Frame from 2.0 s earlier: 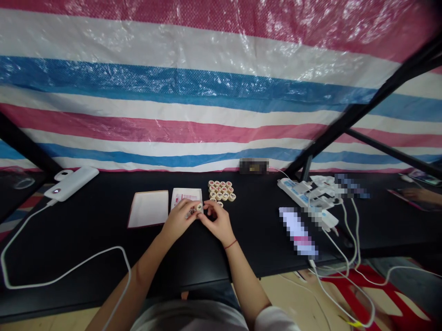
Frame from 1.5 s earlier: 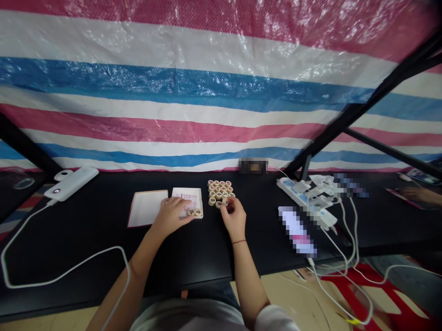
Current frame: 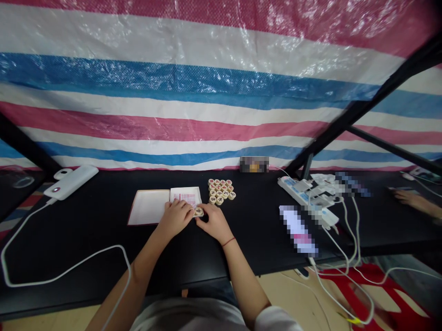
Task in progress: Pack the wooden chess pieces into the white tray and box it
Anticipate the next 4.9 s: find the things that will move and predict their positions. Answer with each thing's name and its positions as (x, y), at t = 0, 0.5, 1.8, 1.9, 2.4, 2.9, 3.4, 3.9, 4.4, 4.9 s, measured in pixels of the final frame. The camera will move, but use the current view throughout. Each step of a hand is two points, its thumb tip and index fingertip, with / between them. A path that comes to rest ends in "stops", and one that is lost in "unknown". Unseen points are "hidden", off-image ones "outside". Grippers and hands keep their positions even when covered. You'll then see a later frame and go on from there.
round wooden chess piece: hidden hidden hidden (188, 198) (191, 208) hidden hidden hidden (189, 198) (198, 207)
round wooden chess piece: (199, 211) (199, 209) (225, 201) stops
round wooden chess piece: hidden hidden (198, 212) (198, 212) (198, 212) (198, 212) (199, 212) (202, 209) (234, 203) (233, 203)
left hand: (192, 210)/(190, 213) (193, 209)/(197, 206) (186, 203)/(189, 202) (189, 201)/(190, 200) (194, 210)/(193, 208) (191, 217)/(191, 214) (197, 208)/(196, 210) (201, 210)/(200, 211) (191, 202)/(191, 196) (197, 209)/(197, 203)
right hand: (198, 217)/(196, 209) (199, 215)/(198, 202) (228, 205)/(227, 203) (220, 206)/(220, 201) (226, 203)/(228, 198) (227, 205)/(228, 200) (202, 218)/(202, 205) (200, 215)/(199, 208) (235, 206)/(237, 201) (203, 216)/(198, 209)

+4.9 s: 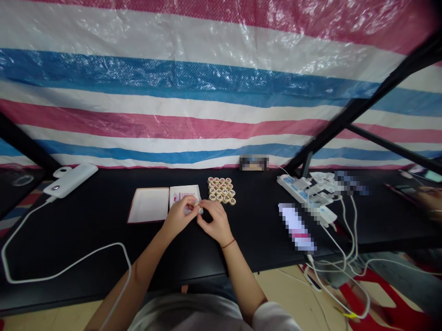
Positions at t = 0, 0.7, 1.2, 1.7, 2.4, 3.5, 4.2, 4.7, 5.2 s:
folded white and red chessboard sheet: (183, 198) (183, 198) (183, 198) (177, 202) (222, 219) (224, 215) stops
round wooden chess piece: (197, 205) (232, 200) stops
left hand: (197, 207)/(196, 201) (190, 215)/(191, 213) (191, 214)/(190, 210) (170, 198)/(165, 206) (172, 203)/(170, 203) (185, 212)/(179, 223) (185, 210)/(178, 220) (185, 210)/(178, 219) (180, 209)/(180, 211)
right hand: (202, 213)/(197, 206) (234, 203)/(234, 200) (233, 200)/(232, 195) (182, 198)/(183, 195) (225, 214)/(226, 200) (180, 222)/(184, 223) (183, 221)/(186, 226) (183, 220)/(186, 227) (205, 220)/(204, 221)

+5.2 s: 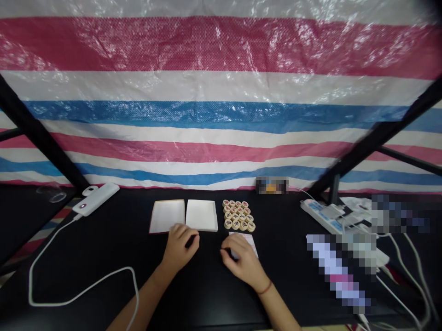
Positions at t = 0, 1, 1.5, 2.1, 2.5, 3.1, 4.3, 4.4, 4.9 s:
white square tray: (202, 215) (201, 234) (201, 233) (206, 242) stops
folded white and red chessboard sheet: (244, 246) (202, 236) (201, 234) (206, 243) stops
round wooden chess piece: (226, 203) (226, 203) (226, 203) (215, 210) (206, 215) (192, 223) (195, 225) (194, 225) hidden
round wooden chess piece: (232, 203) (232, 203) (232, 203) (232, 203) (232, 203) (232, 203) hidden hidden (205, 225)
left hand: (195, 235)/(195, 238) (187, 215)/(188, 215) (187, 217)/(188, 217) (177, 216)/(181, 212) (188, 218)/(191, 216) (191, 224)/(195, 212) (192, 226)/(197, 221) (192, 227)/(196, 222) (195, 231)/(199, 219)
right hand: (222, 251)/(221, 252) (200, 240)/(201, 241) (201, 238)/(199, 236) (222, 203)/(222, 198) (204, 216)/(200, 209) (201, 222)/(197, 215) (228, 203)/(230, 200) (228, 204)/(229, 200) (205, 228)/(201, 223)

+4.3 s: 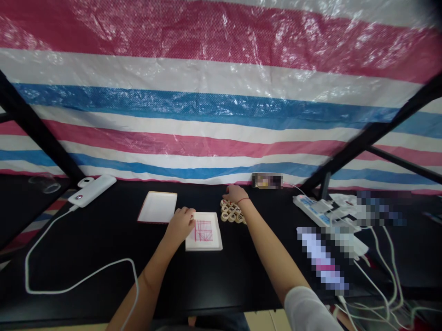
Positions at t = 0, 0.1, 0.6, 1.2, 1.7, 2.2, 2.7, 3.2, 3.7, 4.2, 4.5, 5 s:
round wooden chess piece: (235, 198) (235, 198) (235, 198) (235, 198) (235, 198) (235, 191) (235, 185) (212, 208) (218, 206) (207, 220) (206, 220) hidden
left hand: (190, 219)/(194, 214) (189, 219)/(194, 215) (193, 223)/(197, 211) (197, 221)/(199, 214) (197, 223)/(200, 213) (197, 222)/(202, 217) (199, 220)/(203, 210) (206, 217)/(209, 210) (207, 222)/(207, 223) (203, 223)/(204, 218) (202, 223)/(204, 217) (203, 221)/(209, 221)
right hand: (225, 197)/(226, 194) (225, 198)/(226, 194) (203, 220)/(198, 215) (206, 220)/(199, 214) (204, 221)/(199, 219) (231, 196)/(233, 196) (229, 192)/(229, 186) (206, 213)/(207, 202) (215, 208)/(216, 205) (209, 224)/(206, 223) (208, 222)/(205, 221) (240, 194)/(241, 191)

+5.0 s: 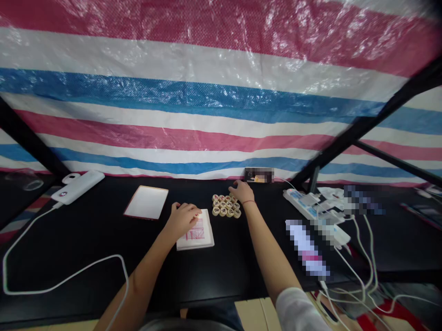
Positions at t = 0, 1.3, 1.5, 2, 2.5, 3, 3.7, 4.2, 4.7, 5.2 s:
round wooden chess piece: (233, 189) (214, 201) (209, 205) (201, 214) (201, 212) stops
round wooden chess piece: hidden hidden hidden (216, 197) (216, 197) (215, 197) (196, 201) (198, 205) (193, 213) (184, 222)
left hand: (194, 216)/(200, 216) (202, 219)/(202, 221) (200, 217)/(202, 215) (192, 214)/(194, 208) (193, 218)/(196, 210) (194, 214)/(197, 201) (190, 210)/(193, 199) (185, 221)/(184, 222) (182, 221)/(184, 222) (172, 212)/(177, 210)
right hand: (232, 188)/(233, 185) (212, 199)/(212, 199) (208, 203)/(207, 204) (205, 215)/(200, 214) (206, 215)/(200, 214) (213, 197)/(212, 192) (196, 201)/(196, 197) (195, 205)/(196, 203) (194, 219)/(189, 212) (189, 228)/(181, 221)

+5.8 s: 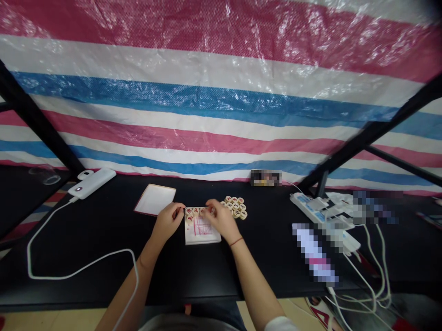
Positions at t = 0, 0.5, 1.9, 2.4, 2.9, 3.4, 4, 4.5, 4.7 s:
round wooden chess piece: (228, 200) hidden (208, 214) (198, 219) (197, 217) (197, 217) hidden hidden hidden
round wooden chess piece: (234, 200) (234, 200) (234, 200) (234, 200) hidden hidden (203, 213) (192, 217) hidden
left hand: (181, 209)/(185, 209) (184, 211)/(187, 212) (195, 221)/(198, 221) (189, 213)/(194, 211) (191, 213)/(195, 212) (192, 211)/(194, 212) (203, 220)/(205, 208) (200, 214)/(201, 214) (208, 221)/(207, 223)
right hand: (208, 211)/(206, 206) (226, 200)/(224, 196) (209, 217)/(204, 211) (202, 223)/(198, 221) (222, 202)/(219, 200) (230, 201)/(230, 198) (203, 215)/(201, 201) (221, 199)/(218, 200) (221, 200)/(220, 198)

